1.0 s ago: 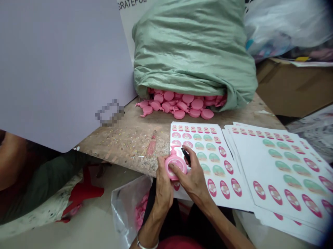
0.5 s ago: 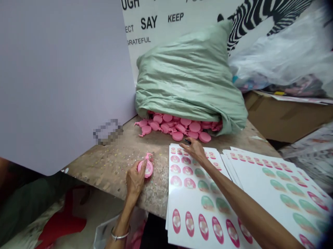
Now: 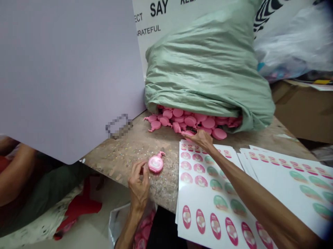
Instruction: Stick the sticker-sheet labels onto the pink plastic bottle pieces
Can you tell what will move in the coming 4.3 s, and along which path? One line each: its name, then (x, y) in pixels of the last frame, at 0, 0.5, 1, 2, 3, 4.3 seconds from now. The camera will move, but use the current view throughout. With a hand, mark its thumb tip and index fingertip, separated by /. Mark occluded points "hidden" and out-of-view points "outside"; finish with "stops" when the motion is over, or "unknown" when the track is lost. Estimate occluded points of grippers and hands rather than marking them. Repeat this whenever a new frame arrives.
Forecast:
pink plastic bottle piece: hidden (192, 193) (174, 193) (192, 186) (191, 186) (194, 191)
black tweezers: (200, 157) (204, 193) (220, 187) (216, 182) (231, 182) (220, 193)
round pink sticker: (201, 181) (201, 181) (201, 181) (205, 180) (213, 177) (198, 193)
left hand: (146, 166)/(149, 162) (200, 199)/(189, 172) (181, 187)/(177, 179) (200, 180)/(198, 177) (192, 173)/(195, 175) (183, 172)/(197, 175)

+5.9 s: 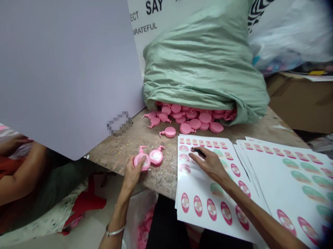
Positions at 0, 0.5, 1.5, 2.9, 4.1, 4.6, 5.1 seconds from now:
pink plastic bottle piece: (142, 162) (143, 153) stops
pink plastic bottle piece: (170, 131) (168, 132) (178, 173) (181, 179) (184, 181) stops
black tweezers: (198, 151) (198, 156) (198, 166) (213, 165) (206, 179) stops
round pink sticker: (142, 161) (143, 152) stops
round pink sticker: (185, 169) (185, 169) (185, 169) (196, 160) (185, 180) stops
left hand: (147, 159)/(145, 160) (134, 150)/(135, 149) (183, 169)/(180, 164) (177, 167)/(182, 166) (173, 165)/(186, 169) stops
right hand: (189, 154)/(190, 149) (166, 137)/(169, 129) (195, 165)/(196, 167) (204, 162)/(201, 163) (194, 178)/(190, 173) stops

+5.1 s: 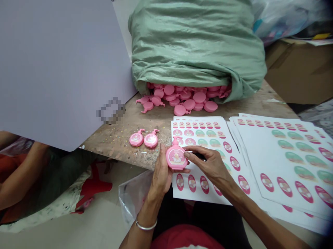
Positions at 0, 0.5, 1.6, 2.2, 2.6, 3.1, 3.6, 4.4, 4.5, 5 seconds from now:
pink plastic bottle piece: (177, 158) (174, 159) hidden (151, 148) stops
pink plastic bottle piece: (180, 110) (180, 110) (176, 125) (175, 155) (184, 148) (186, 142) (187, 148) (187, 144) stops
black tweezers: (197, 154) (198, 149) (186, 126) (244, 178) (219, 145) (206, 140) stops
round pink sticker: (177, 157) (174, 157) hidden (151, 147) stops
left hand: (163, 144)/(178, 146) (175, 152)/(176, 149) (155, 141)/(159, 141) (178, 148)/(176, 147) (187, 143)/(182, 141) (188, 137)/(186, 136) (189, 149)/(182, 141) (191, 138)/(188, 138) stops
right hand: (185, 153)/(183, 150) (182, 154)/(190, 141) (178, 134)/(175, 118) (236, 176)/(247, 172) (219, 143)/(217, 146) (205, 139)/(204, 142) (207, 137)/(206, 140) (205, 138)/(204, 140) (205, 139)/(204, 141) (200, 139)/(204, 140)

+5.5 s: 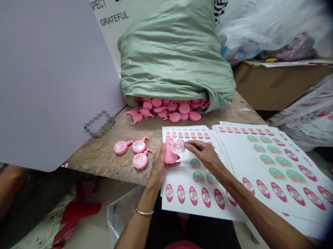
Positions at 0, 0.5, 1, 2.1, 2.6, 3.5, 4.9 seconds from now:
pink plastic bottle piece: (171, 154) (169, 157) (169, 156) (125, 157) stops
pink plastic bottle piece: hidden (173, 118) (173, 118) (172, 118) (163, 144) (165, 155) (170, 170)
black tweezers: (194, 145) (187, 153) (187, 154) hidden (174, 160) (180, 148) hidden
round pink sticker: (178, 147) (170, 155) (169, 155) (125, 157) stops
round pink sticker: (169, 151) (169, 151) (169, 151) (169, 151) (169, 151) (169, 151) (177, 136)
left hand: (166, 145)/(172, 145) (158, 146)/(171, 147) (157, 145)/(171, 147) (121, 151)/(122, 153) (156, 151)/(158, 147) (168, 150)/(167, 150) (177, 161)/(176, 159)
right hand: (185, 144)/(185, 147) (177, 152)/(174, 151) (177, 152)/(174, 151) (171, 122)/(177, 116) (170, 137)/(171, 152) (179, 148)/(180, 150) (185, 136)/(184, 140)

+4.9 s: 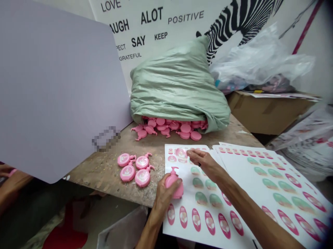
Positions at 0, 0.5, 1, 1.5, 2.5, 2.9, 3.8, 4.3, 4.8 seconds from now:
pink plastic bottle piece: (174, 186) (174, 182) (172, 180) (170, 180) (168, 180) (158, 180) (135, 157) stops
pink plastic bottle piece: hidden hidden hidden hidden hidden hidden (192, 164) (180, 170) (177, 163)
black tweezers: hidden (192, 177) (191, 176) (188, 175) (184, 170) (184, 160) (201, 162) (213, 164) (192, 157)
round pink sticker: (181, 153) (175, 180) (172, 178) (171, 179) (168, 178) (158, 179) (135, 156) stops
left hand: (180, 177)/(180, 176) (164, 166)/(178, 172) (163, 165)/(177, 171) (160, 163)/(175, 168) (169, 171)/(168, 167) (156, 168)/(155, 167) (190, 164)/(188, 159) (185, 164)/(183, 164) (182, 155)/(179, 157)
right hand: (188, 153)/(187, 157) (181, 177)/(178, 175) (179, 177)/(176, 174) (177, 176)/(175, 172) (177, 173)/(181, 164) (177, 162)/(181, 154) (190, 165)/(196, 159) (209, 161)/(210, 165) (192, 157)/(191, 159)

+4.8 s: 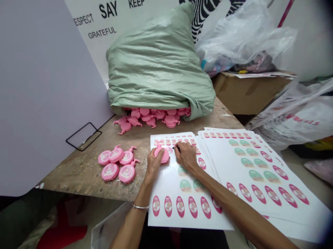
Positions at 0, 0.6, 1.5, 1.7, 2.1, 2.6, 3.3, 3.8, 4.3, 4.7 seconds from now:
pink plastic bottle piece: (110, 172) (110, 172) (110, 172) (110, 172) (110, 172) (110, 172) (110, 172) (110, 172) (110, 172) (105, 177)
pink plastic bottle piece: (116, 155) (116, 155) (116, 155) (116, 155) (116, 155) (116, 155) (116, 155) (116, 155) (116, 155) (119, 163)
pink plastic bottle piece: (162, 155) (162, 156) (160, 160) (159, 161) (159, 161) (159, 160) (138, 168) (138, 162) (138, 162) (130, 163)
black tweezers: (177, 147) (177, 149) (173, 160) (173, 160) (172, 160) (172, 160) (167, 142) (145, 152) (164, 144) (164, 144)
round pink sticker: (110, 170) (110, 170) (110, 170) (110, 170) (110, 170) (110, 170) (110, 170) (110, 170) (110, 170) (105, 176)
round pink sticker: (116, 154) (116, 154) (116, 154) (116, 154) (116, 154) (116, 154) (116, 154) (116, 154) (116, 154) (119, 162)
round pink sticker: (169, 150) (170, 150) (160, 159) (160, 160) (159, 160) (159, 160) (138, 167) (138, 161) (138, 161) (130, 161)
left hand: (165, 147)/(163, 148) (165, 150)/(164, 149) (146, 150)/(160, 149) (145, 150)/(160, 150) (145, 150)/(160, 150) (144, 150)/(159, 150) (140, 161)/(139, 163) (97, 155)/(99, 153) (105, 148)/(112, 147) (104, 152)/(112, 152)
right hand: (177, 147)/(176, 149) (175, 148)/(176, 150) (166, 157)/(164, 154) (164, 158)/(164, 155) (164, 158)/(164, 155) (164, 157)/(164, 155) (160, 147)/(165, 138) (145, 154)/(145, 150) (137, 176)/(137, 148) (126, 191)/(127, 154)

